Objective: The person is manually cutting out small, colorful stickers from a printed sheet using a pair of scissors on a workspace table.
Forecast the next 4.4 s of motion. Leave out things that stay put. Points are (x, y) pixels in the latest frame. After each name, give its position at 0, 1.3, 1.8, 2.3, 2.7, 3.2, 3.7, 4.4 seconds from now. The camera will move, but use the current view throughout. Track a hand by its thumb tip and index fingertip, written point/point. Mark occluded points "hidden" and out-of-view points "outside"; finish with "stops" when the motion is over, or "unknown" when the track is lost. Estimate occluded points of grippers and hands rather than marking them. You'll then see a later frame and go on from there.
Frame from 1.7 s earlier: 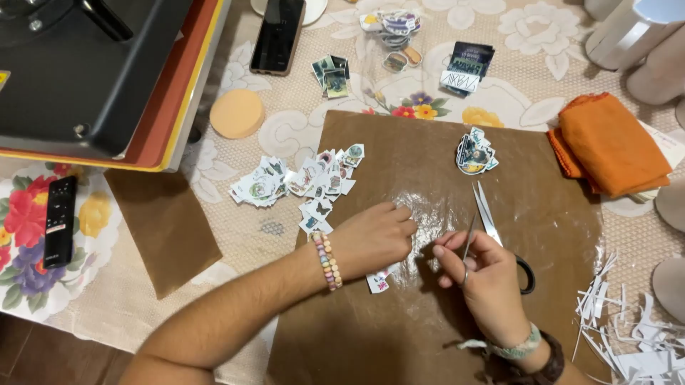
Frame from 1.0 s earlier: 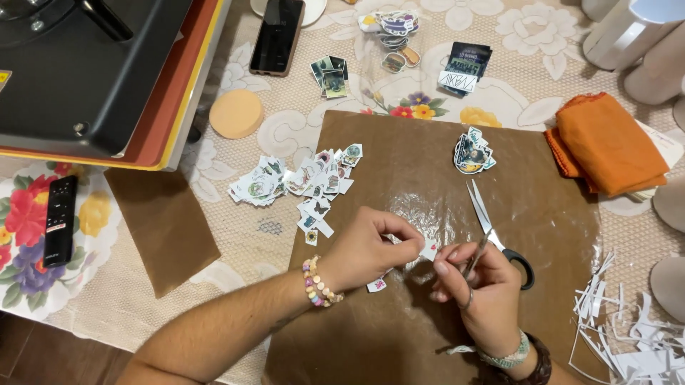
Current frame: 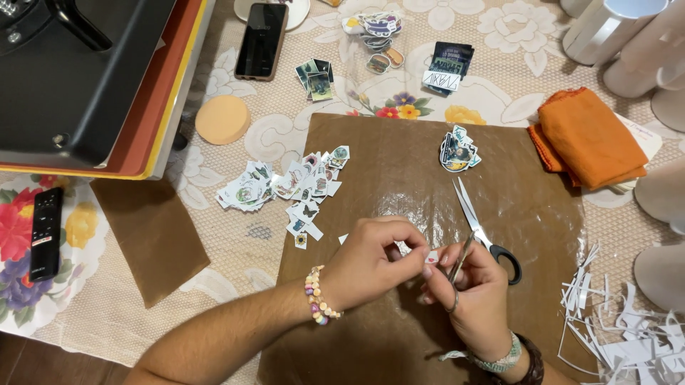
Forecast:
small silver scissors: (459, 260) (482, 282) (481, 288) (481, 291) (479, 293) (480, 293) (477, 301) (474, 306)
tiny red heart sticker: (431, 258) (472, 242) (473, 248) (478, 249) (477, 250) (475, 251) (467, 264) (466, 272)
left hand: (424, 251)/(424, 259) (471, 244)/(464, 249) (474, 250)/(463, 257) (472, 252)/(468, 255) (473, 252)/(468, 260) (469, 258)/(464, 257) (461, 266)/(457, 267) (461, 273)/(456, 275)
right hand: (423, 268)/(447, 269) (429, 299)/(463, 313) (428, 301)/(468, 320) (430, 296)/(468, 317) (429, 297)/(464, 317) (431, 300)/(470, 323) (430, 320)/(467, 337) (431, 323)/(471, 342)

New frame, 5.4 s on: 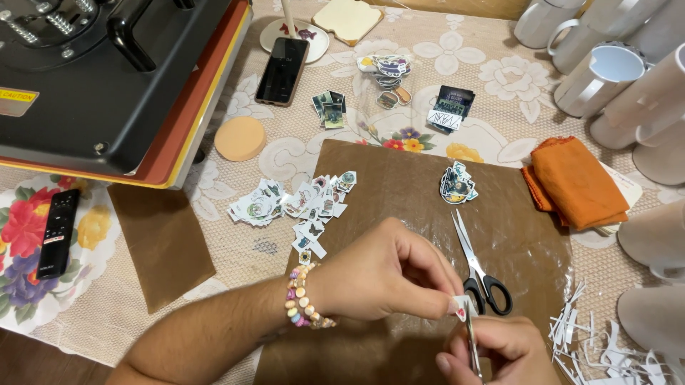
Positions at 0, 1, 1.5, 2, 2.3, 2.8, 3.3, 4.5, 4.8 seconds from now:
small silver scissors: (472, 340) (478, 319) (479, 323) (479, 326) (480, 328) (481, 346) (478, 354) (482, 331) (484, 330)
tiny red heart sticker: (460, 310) (485, 288) (484, 291) (482, 295) (480, 298) (475, 315) (468, 322) (488, 296) (488, 299)
left hand: (456, 309)/(453, 310) (474, 307)/(480, 293) (477, 296)/(474, 307) (472, 298)/(474, 298) (471, 301)/(472, 301) (468, 313)/(468, 310) (453, 319)/(457, 322) (483, 299)/(482, 304) (482, 300)/(486, 305)
right hand: (434, 354)/(471, 376) (448, 312)/(449, 318) (439, 322)/(461, 342) (440, 327)/(462, 342) (442, 331)/(471, 353) (442, 355)/(475, 380) (438, 374)/outside (447, 332)/(470, 354) (449, 329)/(467, 351)

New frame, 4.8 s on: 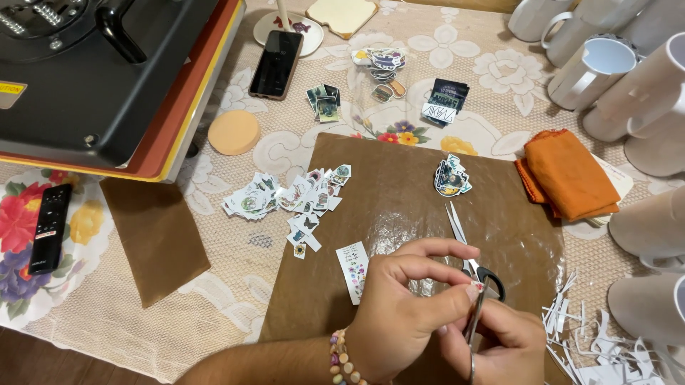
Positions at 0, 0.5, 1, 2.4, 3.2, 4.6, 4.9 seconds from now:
small silver scissors: (475, 319) (480, 325) (482, 339) (510, 308) (554, 311) (518, 297) (516, 289)
tiny red heart sticker: (478, 287) (475, 291) (468, 300) (390, 180) hidden (386, 174) (386, 174)
floral sticker sheet: (353, 271) (353, 271) (353, 271) (353, 271) (353, 271) (405, 290) (404, 279)
left hand: (472, 288)/(476, 292) (471, 291)/(468, 294) (467, 303)/(469, 300) (382, 170)/(379, 177) (387, 186)/(393, 188) (402, 304)/(407, 286) (402, 298)/(406, 277)
right hand: (441, 319)/(459, 339) (443, 334)/(469, 357) (444, 353)/(481, 375) (479, 314)/(484, 321) (535, 318)/(541, 329) (463, 312)/(504, 325) (462, 304)/(502, 322)

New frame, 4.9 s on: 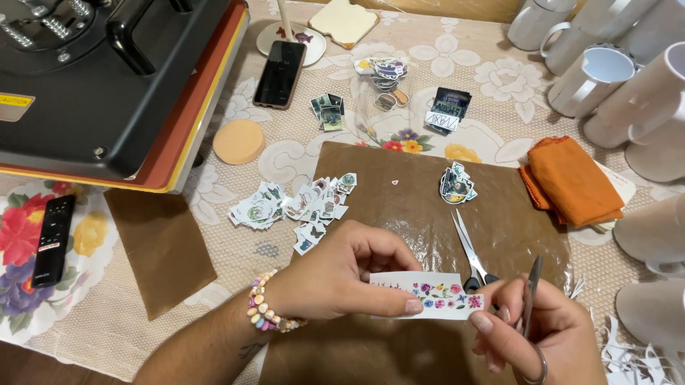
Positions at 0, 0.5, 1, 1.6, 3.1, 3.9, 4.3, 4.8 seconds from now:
small silver scissors: (529, 299) (554, 285) (588, 306) (590, 314) (602, 316) (461, 329) (577, 305) (567, 299)
floral sticker sheet: (428, 295) (453, 273) (471, 283) (472, 288) (479, 287) (475, 281) (464, 276) (468, 276)
left hand: (418, 310)/(421, 289) (419, 243)/(420, 260) (429, 263)/(426, 272) (427, 263)/(431, 270) (432, 273)/(431, 272) (430, 265)/(415, 272) (423, 264)/(422, 258) (443, 291)/(442, 261)
right hand: (475, 315)/(516, 333) (495, 299)/(530, 316) (514, 308)/(552, 336) (514, 315)/(551, 348) (522, 310)/(561, 347) (404, 366)/(441, 351) (516, 309)/(517, 303) (499, 296)/(533, 296)

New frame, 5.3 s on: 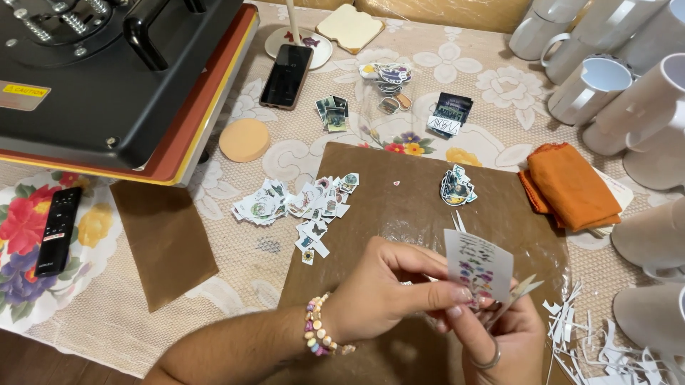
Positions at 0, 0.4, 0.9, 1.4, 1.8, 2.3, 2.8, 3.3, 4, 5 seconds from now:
small silver scissors: (510, 301) (468, 314) (458, 332) (463, 333) (464, 332) (464, 331) (464, 336) (554, 305) (565, 307) (453, 327)
floral sticker sheet: (477, 267) (463, 237) (478, 260) (480, 262) (478, 262) (479, 263) (475, 256) (488, 263) (516, 272) (508, 263)
left hand: (464, 297)/(469, 289) (439, 268)/(428, 272) (446, 290)/(435, 291) (446, 293)/(440, 301) (451, 295)/(441, 300) (449, 297)/(442, 299) (451, 290)/(440, 295) (446, 288)/(443, 267) (455, 282)/(452, 279) (442, 269)/(440, 264)
right hand: (450, 302)/(471, 281) (410, 351)/(443, 339) (419, 348)/(455, 364) (420, 348)/(456, 364) (424, 344)/(456, 363) (425, 343)/(460, 367) (420, 349)/(455, 364) (492, 311)/(512, 315) (502, 288)/(534, 308) (404, 339)/(421, 337)

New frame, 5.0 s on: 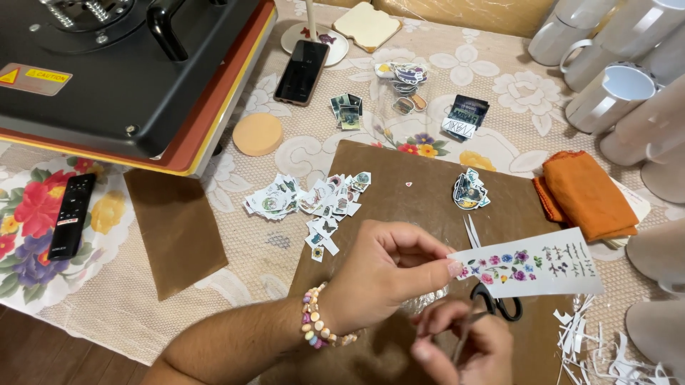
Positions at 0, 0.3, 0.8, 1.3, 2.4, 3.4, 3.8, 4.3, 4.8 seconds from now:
small silver scissors: (466, 329) (465, 320) (469, 327) (473, 329) (475, 330) (478, 338) (479, 337) (468, 330) (460, 324)
floral sticker sheet: (527, 267) (531, 279) (529, 291) (531, 297) (531, 299) (524, 310) (520, 306) (502, 297) (496, 300)
left hand: (458, 271)/(455, 266) (463, 278)/(457, 276) (464, 289)/(459, 287) (469, 293)/(468, 294) (466, 296)/(469, 299) (461, 303)/(461, 298) (461, 304)/(461, 299) (443, 279)/(471, 276) (441, 290)/(464, 289)
right hand: (415, 339)/(432, 338) (414, 349)/(444, 351) (424, 339)/(447, 350) (429, 338)/(451, 354) (436, 342)/(441, 328) (447, 360)/(470, 367) (444, 359)/(475, 376) (439, 354)/(453, 360) (438, 354)/(451, 338)

